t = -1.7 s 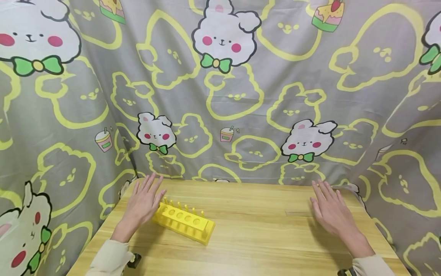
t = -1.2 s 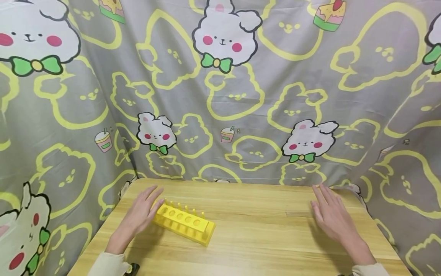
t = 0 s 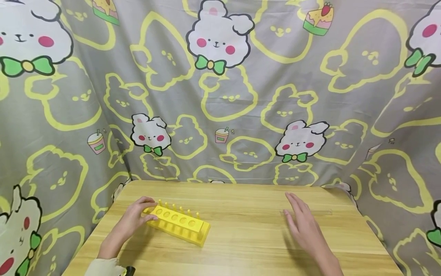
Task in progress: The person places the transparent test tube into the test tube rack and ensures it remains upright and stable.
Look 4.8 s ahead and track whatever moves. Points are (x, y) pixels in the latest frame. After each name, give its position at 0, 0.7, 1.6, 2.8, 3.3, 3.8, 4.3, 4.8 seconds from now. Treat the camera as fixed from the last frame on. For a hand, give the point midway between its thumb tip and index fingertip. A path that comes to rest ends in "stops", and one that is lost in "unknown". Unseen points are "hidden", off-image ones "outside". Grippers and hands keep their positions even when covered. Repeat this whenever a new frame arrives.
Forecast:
right hand: (287, 202) (270, 205) (232, 212) (192, 225) (186, 226) stops

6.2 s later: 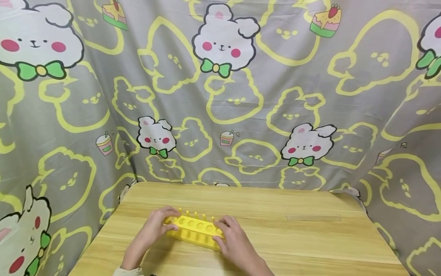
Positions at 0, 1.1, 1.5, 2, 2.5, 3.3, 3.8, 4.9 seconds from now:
yellow test tube rack: (196, 230) (212, 231) (218, 231) (225, 230) (231, 227) (236, 221) stops
left hand: (179, 224) (195, 227) (201, 228) (208, 226) (214, 222) (219, 216) stops
right hand: (213, 232) (231, 232) (238, 231) (245, 229) (252, 226) (256, 219) (257, 218) (263, 212)

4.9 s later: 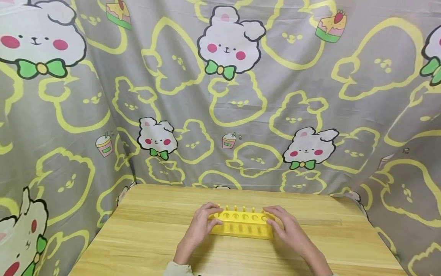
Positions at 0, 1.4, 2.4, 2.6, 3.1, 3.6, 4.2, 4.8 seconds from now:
transparent test tube: (314, 222) (314, 222) (315, 221) (315, 221) (316, 218) (320, 207) (319, 201) (317, 199)
right hand: (266, 216) (304, 222) (307, 223) (306, 223) (308, 218) (313, 207) (316, 199) (319, 197)

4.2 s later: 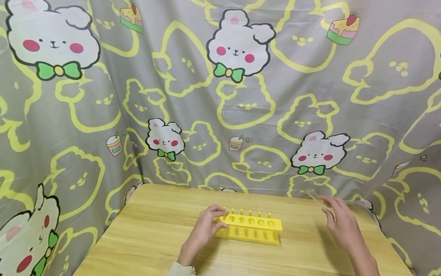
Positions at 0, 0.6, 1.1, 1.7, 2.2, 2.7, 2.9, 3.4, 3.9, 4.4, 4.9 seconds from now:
transparent test tube: (329, 207) (326, 205) (329, 202) (327, 201) (321, 200) (314, 201) (314, 201) (312, 200) (307, 200) (304, 200) (300, 200)
right hand: (325, 205) (328, 204) (332, 199) (330, 195) (325, 196) (320, 197) (320, 198) (316, 197) (312, 197) (308, 198) (302, 198)

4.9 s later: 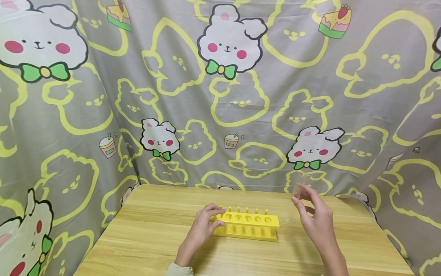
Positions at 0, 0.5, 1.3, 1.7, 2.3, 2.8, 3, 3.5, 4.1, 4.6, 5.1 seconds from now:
transparent test tube: (295, 196) (292, 197) (287, 197) (284, 197) (281, 197) (278, 197) (276, 198) (274, 198) (271, 198) (267, 198) (265, 198)
right hand: (298, 194) (293, 195) (287, 195) (285, 195) (281, 196) (278, 196) (277, 196) (274, 196) (272, 196) (268, 197) (266, 197)

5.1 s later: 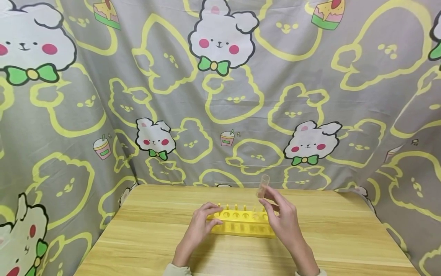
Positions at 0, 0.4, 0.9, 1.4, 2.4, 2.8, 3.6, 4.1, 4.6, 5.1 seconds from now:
transparent test tube: (260, 195) (258, 196) (255, 198) (253, 199) (248, 202) (247, 202) (247, 204) stops
right hand: (262, 195) (260, 196) (257, 197) (253, 198) (249, 200) (248, 200) (247, 202) (246, 202) (245, 203) (244, 205)

